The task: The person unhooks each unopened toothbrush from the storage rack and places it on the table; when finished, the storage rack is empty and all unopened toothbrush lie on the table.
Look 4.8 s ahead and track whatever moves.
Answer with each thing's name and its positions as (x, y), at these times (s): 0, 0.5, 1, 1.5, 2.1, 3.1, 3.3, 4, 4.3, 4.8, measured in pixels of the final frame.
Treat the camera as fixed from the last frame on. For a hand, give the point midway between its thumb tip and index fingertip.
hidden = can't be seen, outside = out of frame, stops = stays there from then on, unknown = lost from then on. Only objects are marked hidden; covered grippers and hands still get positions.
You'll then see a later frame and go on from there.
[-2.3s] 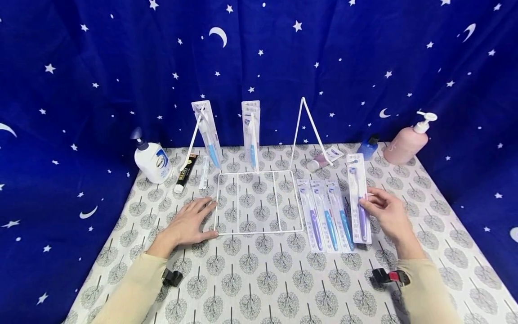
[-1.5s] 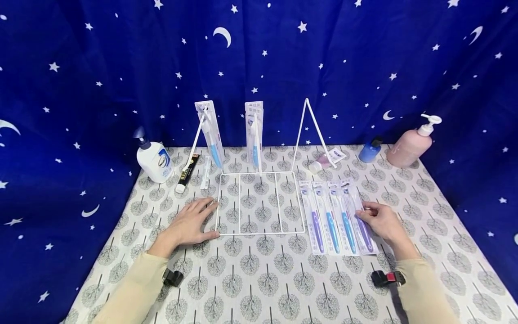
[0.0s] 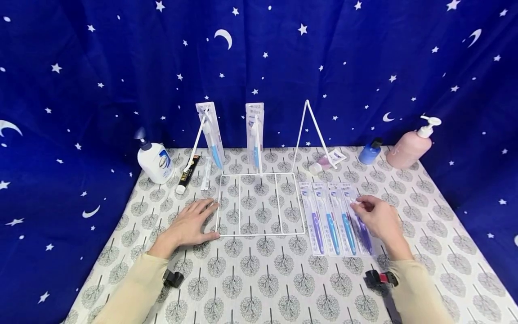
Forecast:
packaged blue toothbrush: (256, 140) (256, 140) (256, 140) (256, 140) (255, 140) (255, 150) (255, 155) (257, 172) (257, 184) (259, 201)
right hand: (362, 201) (333, 183) (306, 167) (278, 152) (265, 144) (263, 154) (263, 159) (266, 177) (267, 190) (270, 207)

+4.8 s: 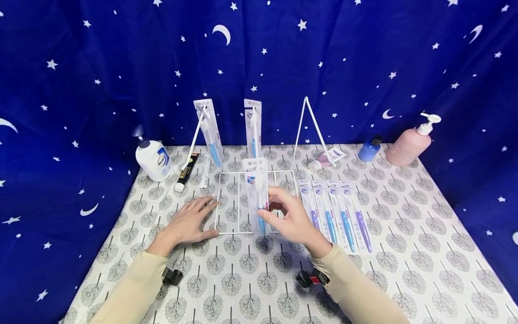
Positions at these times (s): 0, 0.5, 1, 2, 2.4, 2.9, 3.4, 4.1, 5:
packaged blue toothbrush: (258, 199) (261, 208) (318, 193) (375, 190) (372, 204) (372, 214) stops
right hand: (269, 205) (272, 216) (328, 201) (390, 186) (383, 196) (381, 205) (380, 205) (381, 210) (376, 197)

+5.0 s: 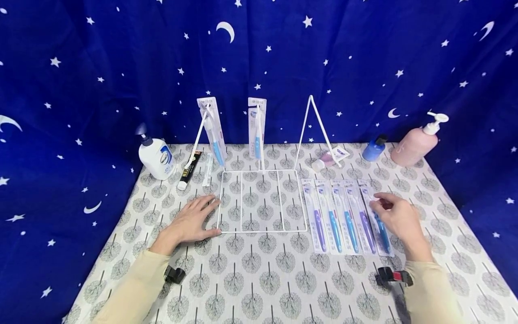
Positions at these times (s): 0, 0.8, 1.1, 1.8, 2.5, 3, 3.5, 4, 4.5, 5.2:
packaged blue toothbrush: (257, 131) (257, 131) (257, 131) (257, 131) (258, 132) (258, 136) (259, 145) (259, 156) (260, 170) (261, 192)
right hand: (381, 197) (325, 169) (306, 156) (280, 135) (268, 131) (269, 135) (271, 144) (272, 156) (274, 170) (276, 193)

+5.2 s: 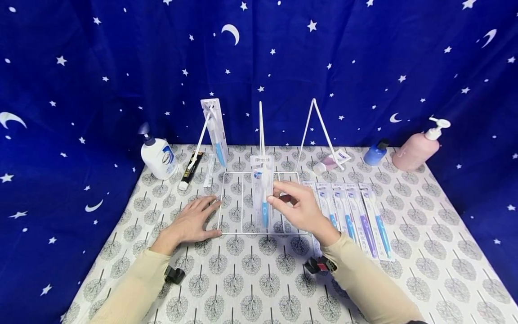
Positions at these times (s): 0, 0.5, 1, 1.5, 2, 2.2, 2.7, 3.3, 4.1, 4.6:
packaged blue toothbrush: (262, 193) (265, 205) (302, 207) (370, 193) (390, 195) (396, 202) (396, 218) (393, 220) stops
right hand: (278, 194) (280, 207) (314, 208) (386, 193) (408, 187) (410, 191) (409, 205) (403, 208) (404, 210) (380, 194)

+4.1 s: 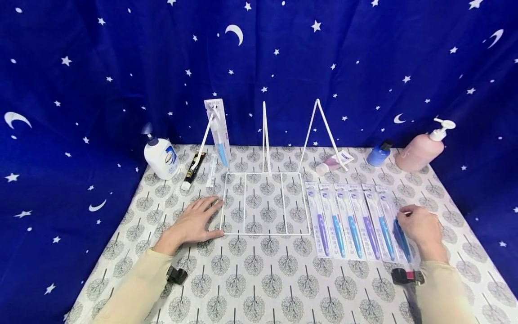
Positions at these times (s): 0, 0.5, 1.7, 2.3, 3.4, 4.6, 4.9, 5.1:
packaged blue toothbrush: (219, 135) (219, 135) (219, 135) (219, 135) (215, 137) (208, 165) (206, 178) (204, 183)
right hand: (407, 212) (384, 195) (299, 172) (256, 158) (230, 141) (226, 167) (224, 179) (222, 186)

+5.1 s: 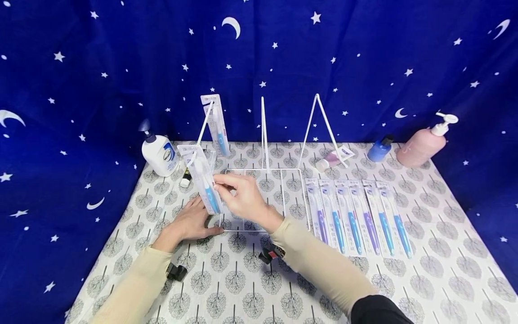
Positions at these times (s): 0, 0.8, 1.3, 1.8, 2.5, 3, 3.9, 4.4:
packaged blue toothbrush: (202, 181) (208, 196) (281, 188) (379, 181) (417, 204) (422, 218) (413, 220) (412, 222)
right hand: (221, 184) (229, 200) (298, 195) (393, 192) (432, 203) (432, 214) (428, 215) (429, 219)

